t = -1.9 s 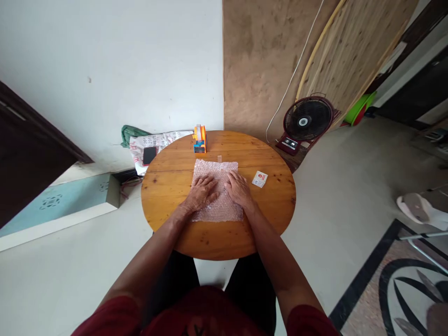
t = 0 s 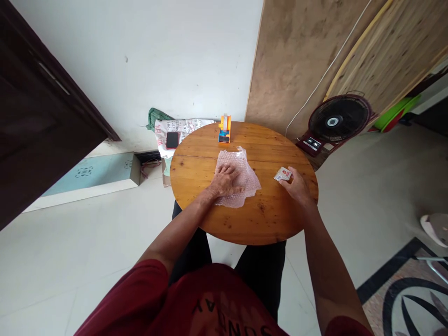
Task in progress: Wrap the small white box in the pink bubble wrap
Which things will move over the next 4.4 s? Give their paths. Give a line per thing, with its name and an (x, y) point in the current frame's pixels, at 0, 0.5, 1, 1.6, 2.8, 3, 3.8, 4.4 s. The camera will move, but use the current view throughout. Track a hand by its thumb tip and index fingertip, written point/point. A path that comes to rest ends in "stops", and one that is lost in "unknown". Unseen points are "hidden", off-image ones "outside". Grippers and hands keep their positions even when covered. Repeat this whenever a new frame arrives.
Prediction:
small white box: (283, 175) (256, 166) (230, 172) (246, 176) (241, 179) stops
left hand: (242, 190)/(239, 173) (243, 189)/(240, 173) (240, 187)/(241, 172) (240, 189)/(239, 173) (229, 176)/(235, 171) unknown
right hand: (281, 180)/(287, 167) (257, 176)/(257, 162) (231, 175)/(230, 167) (246, 183)/(246, 172) (243, 186)/(242, 176) (243, 185)/(242, 175) (242, 186)/(240, 175) (244, 183)/(243, 170)

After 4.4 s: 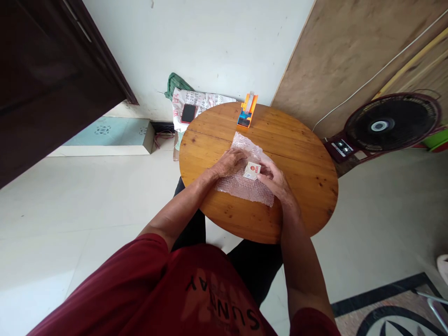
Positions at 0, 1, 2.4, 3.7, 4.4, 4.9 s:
pink bubble wrap sheet: (246, 173) (251, 170) (254, 163) stops
left hand: (242, 164)/(249, 160) (238, 199)/(243, 191) (251, 173)/(250, 174) stops
right hand: (256, 175)/(258, 161) (267, 168)/(269, 155) (272, 167)/(260, 163) (265, 175)/(268, 178) (264, 173)/(262, 172) (262, 172)/(263, 175)

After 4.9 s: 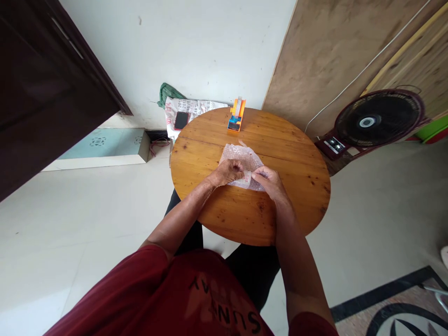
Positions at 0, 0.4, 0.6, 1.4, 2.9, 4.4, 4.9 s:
left hand: (244, 176)/(241, 174) (246, 176)/(245, 170) (246, 176)/(245, 170) (246, 177)/(246, 169) (222, 171)/(222, 167) (235, 174)/(230, 174) (232, 173)/(231, 174)
right hand: (252, 174)/(254, 177) (253, 174)/(251, 172) (254, 175)/(249, 175) (256, 175)/(252, 172) (247, 177)/(245, 177) stops

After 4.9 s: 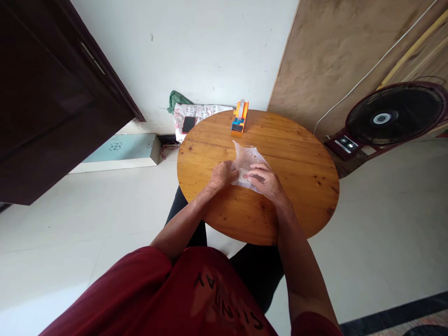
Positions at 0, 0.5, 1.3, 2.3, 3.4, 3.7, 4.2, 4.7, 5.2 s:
left hand: (234, 173)/(233, 173) (240, 169)/(235, 176) (238, 171)/(234, 174) (242, 169)/(240, 170) (242, 176)/(248, 178) (244, 179)/(246, 181) (246, 178)/(244, 183) (247, 178)/(246, 181) (246, 180)/(251, 178)
right hand: (249, 177)/(246, 177) (250, 177)/(245, 176) (249, 177)/(246, 177) (248, 177)/(244, 178) (249, 178)/(246, 178) (249, 177)/(247, 176) (253, 176)/(252, 171) (257, 176)/(257, 175) (264, 179)/(266, 181)

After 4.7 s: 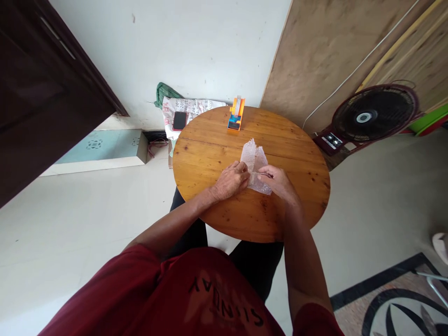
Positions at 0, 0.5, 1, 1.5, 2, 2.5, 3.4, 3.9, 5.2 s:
pink bubble wrap sheet: (255, 167) (256, 167) (254, 167) (253, 165) (252, 164) (248, 163) (248, 163) (249, 160) (251, 164)
left hand: (248, 178)/(246, 181) (248, 180)/(251, 178) (249, 181)/(252, 178) (250, 181)/(252, 178) (250, 181)/(254, 177) (248, 182)/(249, 176) (240, 180)/(246, 171) (250, 180)/(248, 173) (249, 178)/(252, 169)
right hand: (258, 176)/(257, 174) (264, 178)/(266, 180) (259, 178)/(262, 182) (259, 174)/(264, 172) (253, 169)/(256, 162) (254, 170)/(255, 159) (253, 183)/(249, 166) (247, 182)/(249, 164) (254, 155)/(260, 164)

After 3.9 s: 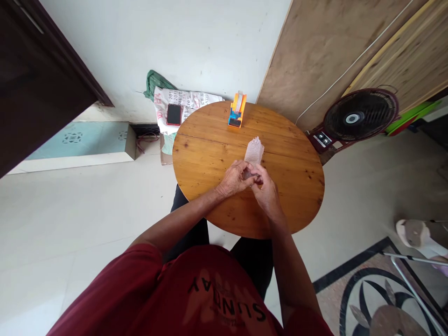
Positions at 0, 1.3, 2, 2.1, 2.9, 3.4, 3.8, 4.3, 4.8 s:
right hand: (252, 181)/(253, 163) (258, 154)/(263, 163) (261, 157)/(261, 161) (261, 162)/(260, 162) (255, 163)/(255, 163) (263, 150)/(268, 137) (265, 152)/(262, 141) (267, 152)/(266, 152) (260, 154)/(257, 152)

